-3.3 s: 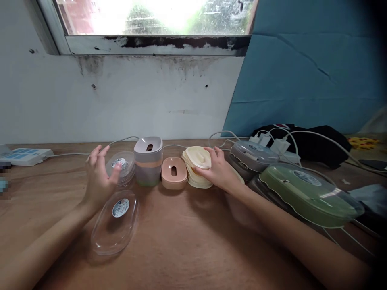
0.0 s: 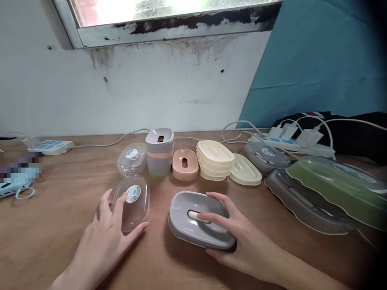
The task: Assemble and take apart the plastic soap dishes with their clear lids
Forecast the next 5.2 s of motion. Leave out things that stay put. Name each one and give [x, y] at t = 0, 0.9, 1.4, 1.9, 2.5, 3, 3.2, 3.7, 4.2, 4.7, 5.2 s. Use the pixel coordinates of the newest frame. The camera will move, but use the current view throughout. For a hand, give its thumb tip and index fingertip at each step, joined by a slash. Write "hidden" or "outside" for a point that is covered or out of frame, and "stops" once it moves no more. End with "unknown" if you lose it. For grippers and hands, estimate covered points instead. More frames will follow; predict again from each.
clear soap dish lid with sticker: [131, 203] [122, 202] stops
gray slotted soap dish tray: [201, 219] [211, 203] [192, 162] [186, 161] [186, 155] stops
cream soap dish base: [196, 216] [198, 222] [198, 222] [198, 222] [198, 222] [201, 223] [235, 236] [247, 154] [241, 161] [241, 162] [244, 164]
left hand: [138, 214]/[126, 195] [196, 228]/[202, 177] [203, 173]/[184, 167] [190, 182]/[184, 172] [186, 172]/[187, 169] [185, 201]/[186, 195] [188, 225]/[192, 204] [187, 227]/[195, 206] [188, 230]/[196, 208] [189, 230]/[197, 209] [192, 234]/[195, 210]
right hand: [213, 249]/[196, 217] [225, 228]/[214, 205] [199, 182]/[189, 164] [201, 170]/[191, 165] [211, 169]/[211, 156] [217, 257]/[196, 217] [259, 258]/[237, 215] [236, 157]/[248, 152] [240, 178]/[240, 169] [248, 177]/[243, 174] [183, 175]/[180, 162]

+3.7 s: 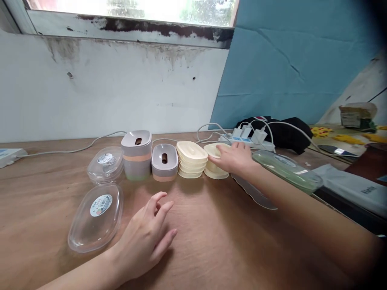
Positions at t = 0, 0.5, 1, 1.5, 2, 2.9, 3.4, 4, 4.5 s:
cream soap dish base: [216, 152] [213, 159] stops
clear soap dish lid with sticker: [289, 165] [289, 165] [289, 165] [289, 165] [289, 165] [289, 165] [242, 187] [187, 213] [181, 212]
green slotted soap dish tray: [288, 172] [288, 172] [288, 172] [288, 172] [288, 172] [288, 172] [242, 196] [188, 225] [185, 237]
left hand: [168, 227]/[174, 206] [168, 230]/[176, 207] [169, 230]/[176, 208] [172, 233]/[175, 209] [173, 234]/[175, 209] [172, 233]/[177, 210] [177, 231]/[174, 192] [183, 248]/[181, 194] [180, 237]/[173, 199]
right hand: [208, 156]/[217, 151] [212, 174]/[212, 166] [218, 172]/[214, 170] [163, 176]/[159, 164] [164, 172]/[159, 163] [248, 155]/[258, 136] unknown

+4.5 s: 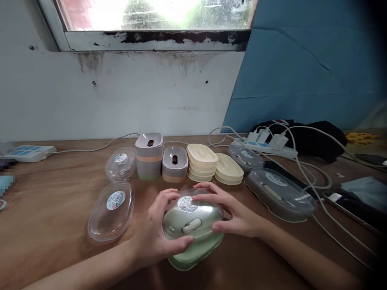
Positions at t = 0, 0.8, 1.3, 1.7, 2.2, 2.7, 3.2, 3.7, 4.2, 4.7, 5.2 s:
clear soap dish lid with sticker: [191, 214] [111, 207] [114, 206] [115, 206] [111, 208] stops
green slotted soap dish tray: [195, 238] [189, 229] [190, 229] [190, 229] [195, 222] [196, 204] [195, 201] [181, 147] [173, 156] [174, 156] [176, 158]
cream soap dish base: [192, 226] [188, 227] [188, 227] [187, 227] [198, 244] [198, 244] [198, 244] [193, 230] [194, 229] [195, 229] [197, 234]
left hand: [190, 239]/[183, 201] [118, 214]/[101, 196] [124, 213]/[101, 191] [123, 221]/[108, 190] [189, 262]/[194, 204] [187, 226]/[182, 191] [178, 213]/[180, 195] [180, 219]/[177, 182] [185, 230]/[192, 194] [186, 232]/[191, 200] [199, 274]/[200, 215]
right hand: [214, 234]/[191, 202] [206, 256]/[186, 211] [204, 257]/[186, 213] [204, 258]/[187, 223] [204, 254]/[188, 227] [218, 233]/[200, 197] [219, 220]/[207, 203] [182, 158]/[185, 150] [174, 173]/[172, 164] [172, 172]/[170, 165] [208, 262]/[185, 202]

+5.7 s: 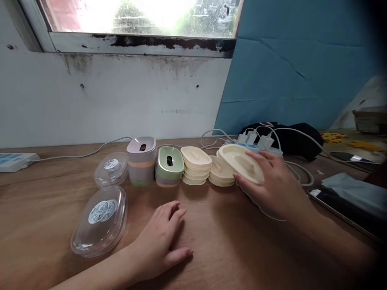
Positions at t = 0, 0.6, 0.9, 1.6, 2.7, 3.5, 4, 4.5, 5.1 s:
cream soap dish base: [241, 164] [220, 164] stops
clear soap dish lid with sticker: [269, 185] [269, 185] [261, 181] [197, 228] [105, 215] [102, 213] [97, 217] stops
gray slotted soap dish tray: [268, 194] [268, 194] [259, 189] [199, 238] [196, 227] [195, 226] [194, 226] [194, 217] [173, 152]
cream soap dish base: hidden hidden hidden hidden [193, 224] [193, 223] [189, 224] [197, 250] [196, 233]
left hand: [188, 252]/[189, 213] [188, 251]/[189, 216] [189, 253]/[188, 215] [192, 269]/[188, 202] [111, 225]/[91, 206] [114, 223]/[87, 206] [137, 221]/[119, 190] [192, 236]/[177, 191] [186, 222]/[183, 201]
right hand: [236, 173]/[244, 153] [222, 180]/[223, 161] [255, 195]/[260, 169] [211, 266]/[192, 210] [206, 252]/[193, 223] [206, 250]/[193, 226] [206, 253]/[190, 228] [212, 245]/[197, 213] [171, 163]/[177, 155]

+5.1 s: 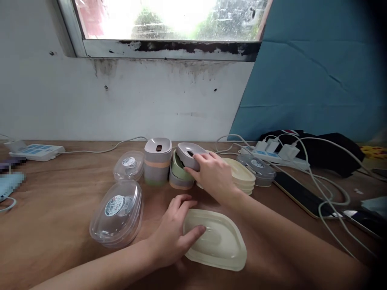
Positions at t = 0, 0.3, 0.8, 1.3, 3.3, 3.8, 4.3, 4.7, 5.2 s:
cream soap dish base: [214, 239] [214, 238] [215, 239] [240, 234] [240, 164] stops
clear soap dish lid with sticker: [257, 164] [257, 164] [257, 164] [257, 164] [262, 156] [255, 186] [238, 251] [216, 224] [125, 173]
gray slotted soap dish tray: [258, 171] [258, 171] [258, 171] [258, 171] [261, 162] [253, 194] [235, 261] [215, 234] [207, 233]
cream soap dish base: hidden hidden hidden hidden hidden hidden [229, 249] [204, 225] [204, 228]
left hand: [203, 227]/[199, 205] [206, 232]/[203, 207] [213, 258]/[207, 212] [206, 250]/[204, 207] [204, 248]/[204, 212] [205, 248]/[204, 211] [215, 272]/[206, 201] [218, 267]/[203, 199] [129, 191]/[110, 168]
right hand: [189, 166]/[194, 158] [178, 172]/[184, 163] [183, 174]/[188, 157] [255, 257]/[235, 220] [268, 161]/[267, 156] unknown

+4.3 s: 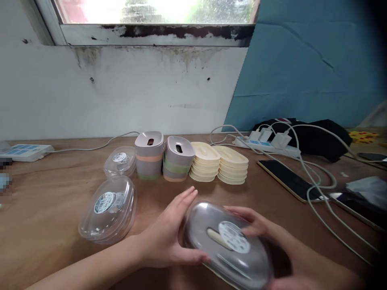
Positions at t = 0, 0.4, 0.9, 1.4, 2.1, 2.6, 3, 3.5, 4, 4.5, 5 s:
clear soap dish lid with sticker: [229, 239] [208, 214] [112, 170] [115, 187] [121, 155] stops
gray slotted soap dish tray: [226, 248] [207, 224] [200, 224] [200, 223] [200, 221] [198, 222] [198, 221] [202, 210] [205, 204] [183, 139] [180, 144]
cream soap dish base: [218, 238] [194, 217] [195, 219] [195, 219] [196, 217] [194, 218] [194, 218] [204, 237] [204, 237] [197, 220] [198, 220]
left hand: [205, 260]/[198, 193] [209, 255]/[195, 192] [117, 188]/[97, 165] [121, 193]/[97, 185] [135, 158]/[113, 151] [129, 155]/[117, 146] [135, 166]/[118, 148] [201, 235]/[200, 193] [196, 222]/[182, 182] [187, 219]/[194, 191] [188, 222]/[197, 194]
right hand: [257, 282]/[230, 230] [225, 251]/[208, 188] [224, 252]/[203, 191] [223, 253]/[199, 197] [221, 254]/[198, 202] [219, 248]/[197, 219] [218, 249]/[197, 219] [213, 235]/[199, 200] [230, 228]/[220, 210] [179, 145]/[184, 139] [174, 154]/[180, 146]

